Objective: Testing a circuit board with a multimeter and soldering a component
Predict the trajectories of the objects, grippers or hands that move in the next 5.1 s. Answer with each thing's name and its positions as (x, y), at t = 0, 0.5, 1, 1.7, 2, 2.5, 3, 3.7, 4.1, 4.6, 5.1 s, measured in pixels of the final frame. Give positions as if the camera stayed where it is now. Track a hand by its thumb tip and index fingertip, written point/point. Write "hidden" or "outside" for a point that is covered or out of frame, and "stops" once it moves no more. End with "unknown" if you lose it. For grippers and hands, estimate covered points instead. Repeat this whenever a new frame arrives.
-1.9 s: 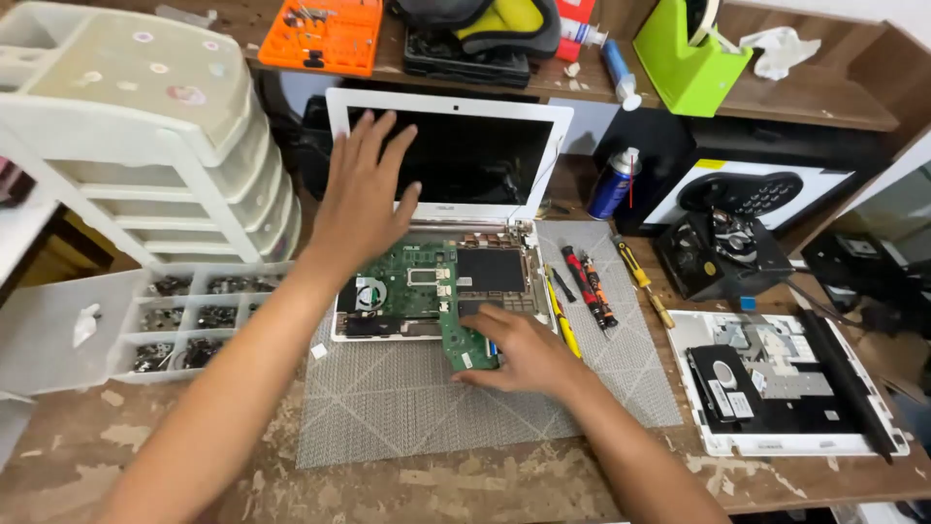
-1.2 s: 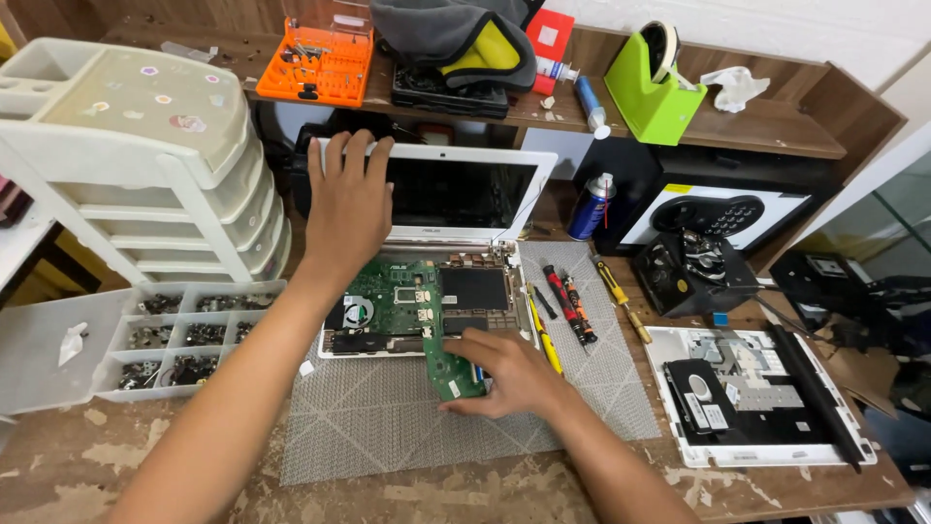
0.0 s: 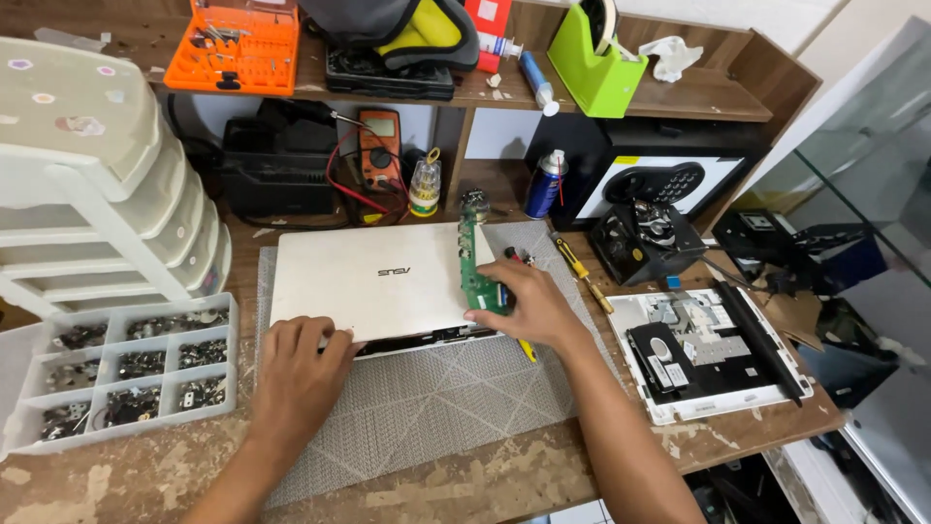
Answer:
white ASUS laptop: (386, 285) (385, 292) (389, 292) (389, 292) (389, 292) (389, 292) (387, 295) (387, 314) (393, 326) stops
green circuit board with ribbon cable: (474, 274) (454, 288) (435, 304) (398, 337) (393, 342) (409, 319) (411, 303) (410, 313) (408, 330) (405, 340) (406, 339)
left hand: (357, 348)/(342, 338) (359, 365)/(350, 351) (365, 370)/(349, 347) (368, 365)/(365, 344) (368, 348)/(374, 328) (371, 308)/(372, 276) (379, 265)/(371, 239) (364, 274)/(366, 238) (362, 285)/(368, 252) (385, 311)/(376, 273) (399, 350)/(396, 325)
right hand: (468, 319)/(475, 274) (453, 336)/(459, 284) (440, 358)/(439, 305) (414, 396)/(404, 338) (410, 403)/(398, 343) (408, 369)/(410, 318) (420, 342)/(418, 302) (430, 351)/(416, 312) (442, 360)/(415, 326) (443, 363)/(408, 334) (429, 322)/(409, 300)

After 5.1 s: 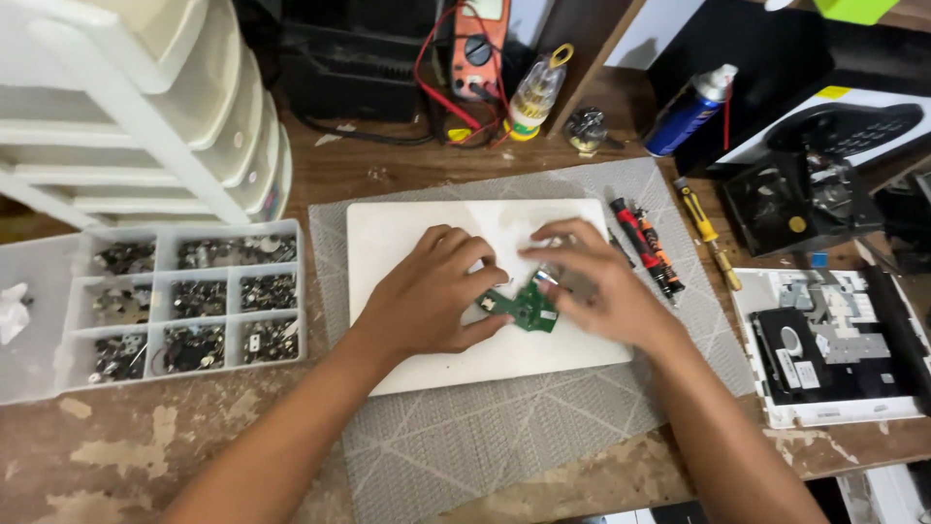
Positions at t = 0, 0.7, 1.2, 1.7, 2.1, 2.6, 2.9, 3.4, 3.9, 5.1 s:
red multimeter probe: (460, 114) (430, 118) (497, 96) (586, 144) (575, 290) (566, 313) (589, 280) (651, 215) (584, 247) (558, 268)
black multimeter probe: hidden hidden (484, 96) (582, 122) (570, 235) (514, 271) (484, 276) (460, 244) (462, 237) (476, 253)
left hand: (501, 317)/(497, 286) (500, 307)/(483, 286) (499, 299)/(483, 284) (494, 293)/(492, 277) (522, 279)/(531, 251) (517, 284)/(523, 272) (501, 269)/(505, 285) (480, 253)/(474, 234) (485, 241)/(472, 233) (496, 262)/(484, 249)
right hand: (541, 290)/(520, 259) (415, 140)/(443, 115) (470, 96)/(471, 120) (604, 119)/(575, 151) (587, 242)/(559, 271) (539, 301)/(530, 316) (590, 260)/(563, 259) (646, 229)/(655, 184) (578, 250)/(582, 238) (549, 268)/(553, 263)

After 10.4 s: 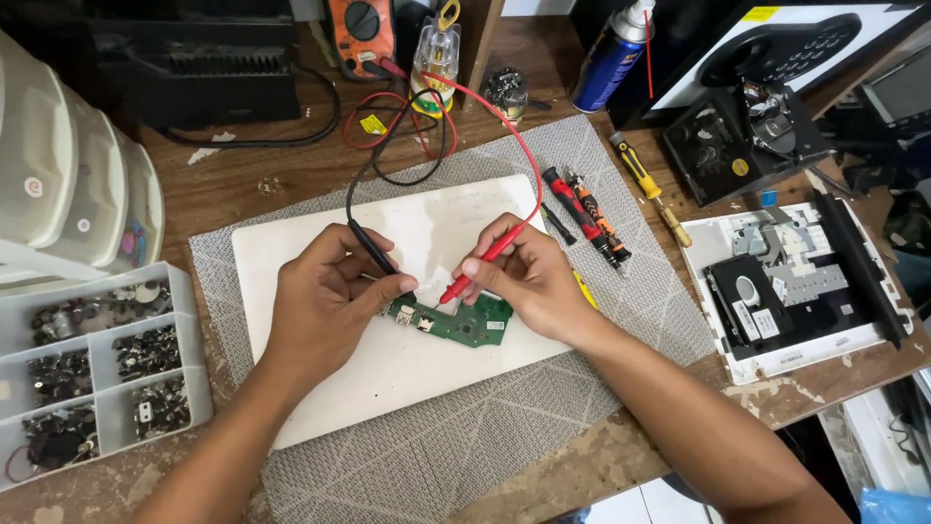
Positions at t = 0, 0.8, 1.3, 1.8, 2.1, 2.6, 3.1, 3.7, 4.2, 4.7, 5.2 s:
left hand: (409, 277)/(390, 252) (383, 251)/(371, 238) (389, 259)/(376, 248) (397, 265)/(377, 257) (404, 271)/(385, 263) stops
right hand: (470, 269)/(475, 261) (468, 276)/(476, 263) (471, 269)/(481, 257) (468, 274)/(480, 263) (458, 284)/(472, 269) (454, 291)/(468, 273) stops

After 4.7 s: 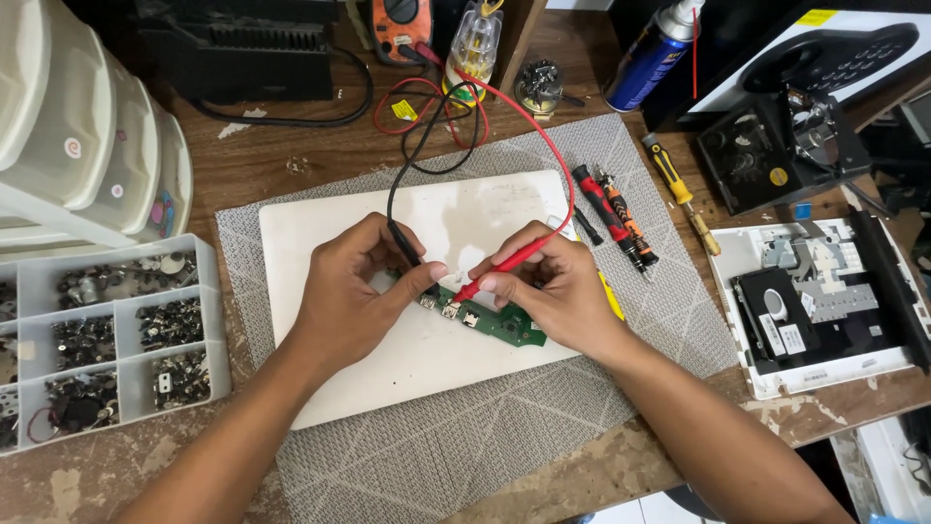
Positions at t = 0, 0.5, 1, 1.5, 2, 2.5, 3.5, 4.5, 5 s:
green circuit board with ribbon cable: (487, 322) (487, 322) (487, 322) (487, 322) (487, 322) (487, 322) (487, 322) (489, 318) (456, 362)
red multimeter probe: (502, 269) (502, 269) (502, 270) (501, 270) (500, 269) (502, 268) (533, 244) (513, 253) (512, 252)
black multimeter probe: (412, 258) (412, 258) (411, 258) (412, 258) (413, 257) (405, 252) (390, 236) (378, 229) (386, 231)
left hand: (436, 266)/(416, 256) (436, 266)/(416, 256) (436, 266)/(417, 257) (435, 266)/(416, 257) (436, 266)/(417, 257) (432, 261)/(411, 249) (409, 236)/(401, 229) (391, 231)/(398, 230) (400, 238)/(406, 238)
right hand: (479, 284)/(495, 264) (479, 284)/(495, 264) (479, 284)/(495, 265) (479, 284)/(494, 265) (480, 283)/(496, 264) (480, 282)/(495, 262) (515, 246)/(528, 235) (505, 257)/(505, 249) (505, 253)/(506, 245)

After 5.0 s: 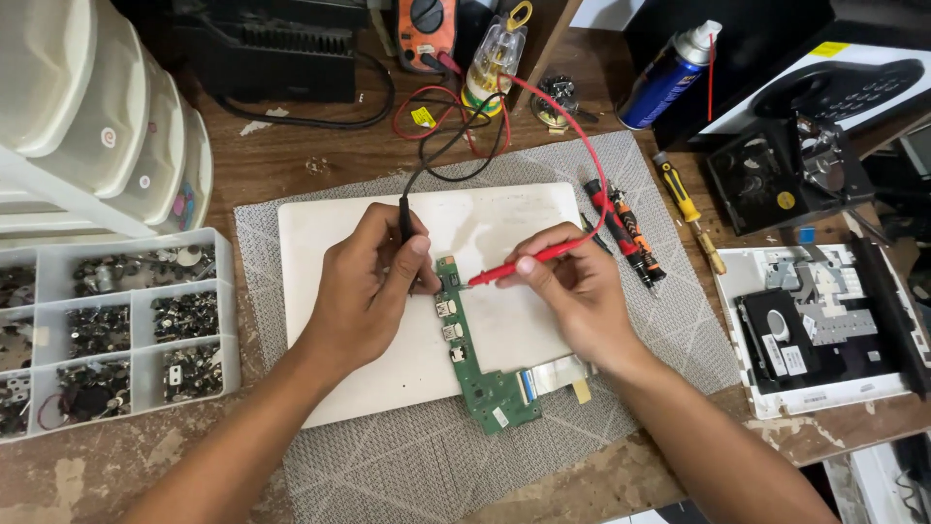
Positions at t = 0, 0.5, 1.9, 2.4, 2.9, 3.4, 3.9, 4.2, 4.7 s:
left hand: (420, 243)/(424, 244) (429, 245)/(429, 241) (439, 252)/(419, 240) (443, 255)/(422, 242) stops

